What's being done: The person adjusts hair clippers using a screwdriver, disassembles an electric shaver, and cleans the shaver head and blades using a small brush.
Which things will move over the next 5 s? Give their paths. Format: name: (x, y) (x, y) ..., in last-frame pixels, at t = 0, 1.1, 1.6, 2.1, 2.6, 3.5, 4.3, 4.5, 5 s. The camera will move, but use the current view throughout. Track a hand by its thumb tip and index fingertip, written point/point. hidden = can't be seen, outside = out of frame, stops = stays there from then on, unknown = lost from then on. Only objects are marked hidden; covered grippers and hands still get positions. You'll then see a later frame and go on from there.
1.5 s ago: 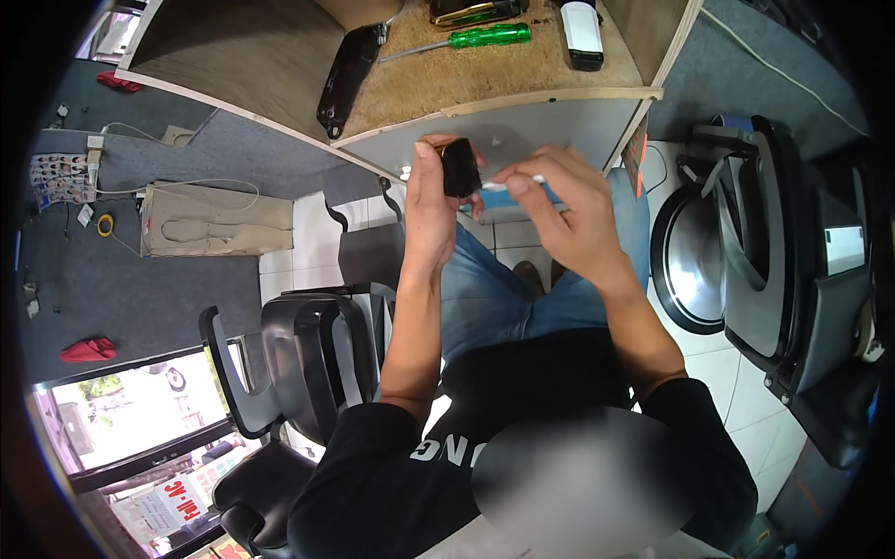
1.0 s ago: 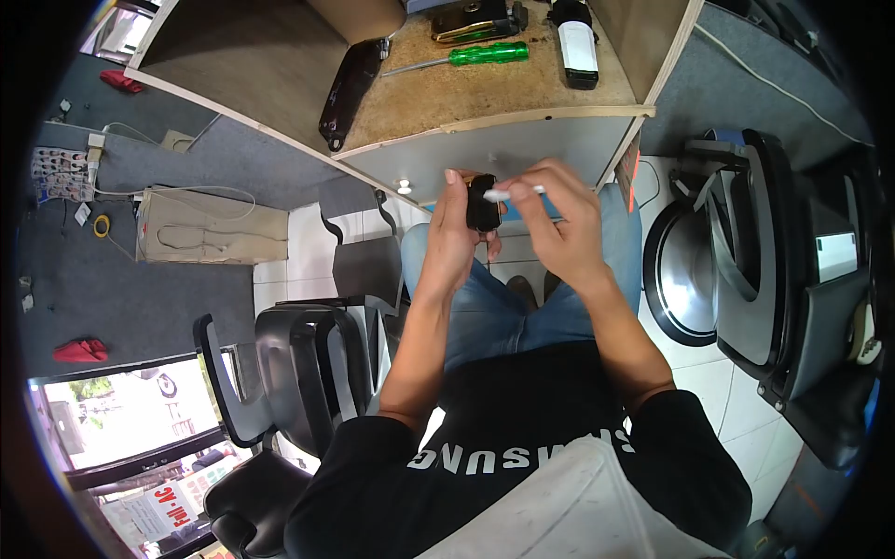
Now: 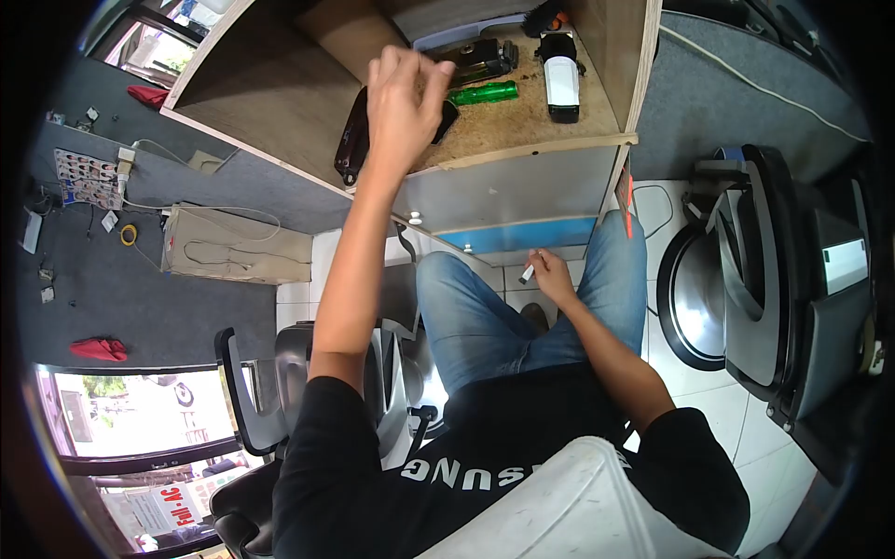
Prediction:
small white cleaning brush: (527, 273) hidden hidden (489, 68) (477, 78) (476, 95) (471, 97) (471, 103) (476, 91)
black shaver foil head: (446, 119) (446, 119) (427, 127) hidden hidden (440, 78) stops
gold and black electric shaver: (480, 60) (402, 81) (388, 83) (409, 98) (428, 116) (432, 124) stops
left hand: (451, 74)/(433, 59) (400, 91)/(394, 75) (390, 87)/(377, 78) (440, 113)/(381, 81) (447, 144)/(418, 87) (449, 148)/(425, 96) stops
right hand: (530, 252)/(528, 264) (505, 249)/(501, 260) (426, 143)/(436, 121) (466, 77)/(465, 70) (457, 117)/(443, 75) (458, 122)/(460, 89) (457, 118)/(451, 86) (465, 117)/(456, 87) (479, 97)/(467, 80)

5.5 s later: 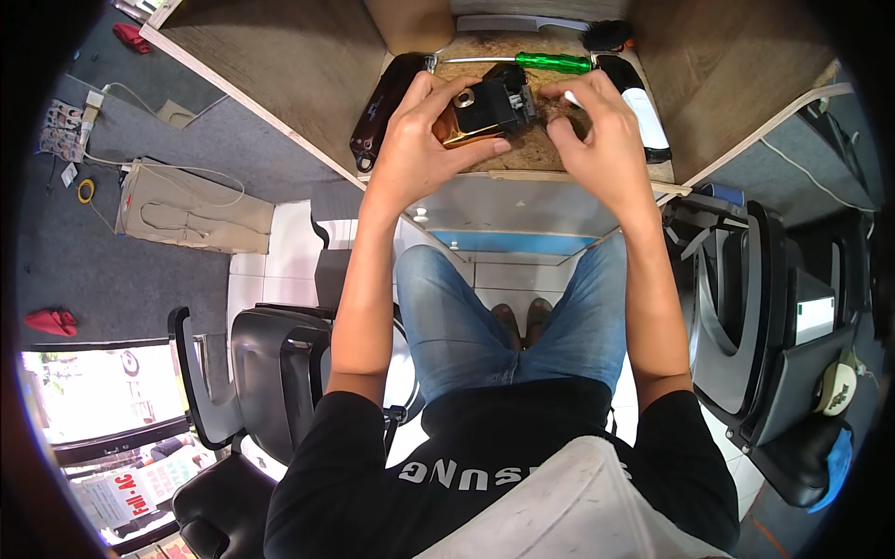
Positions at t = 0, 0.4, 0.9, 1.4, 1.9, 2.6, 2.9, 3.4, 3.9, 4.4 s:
small white cleaning brush: (572, 98) (556, 111) (565, 107) (570, 105) (581, 105) (549, 112) (552, 109) (559, 110) (555, 118) (555, 119)
small metal cutter blade: (529, 102) (531, 106) (542, 98) (543, 112) (539, 137) (539, 137) (539, 137) (539, 137) (539, 137) hidden
right hand: (555, 122)/(553, 101) (538, 122)/(537, 94) (556, 116)/(549, 90) (560, 121)/(552, 102) (565, 103)/(557, 104) (545, 102)/(538, 100) (546, 97)/(538, 105) (568, 89)/(546, 102) (556, 101)/(538, 111) (557, 102)/(538, 111)

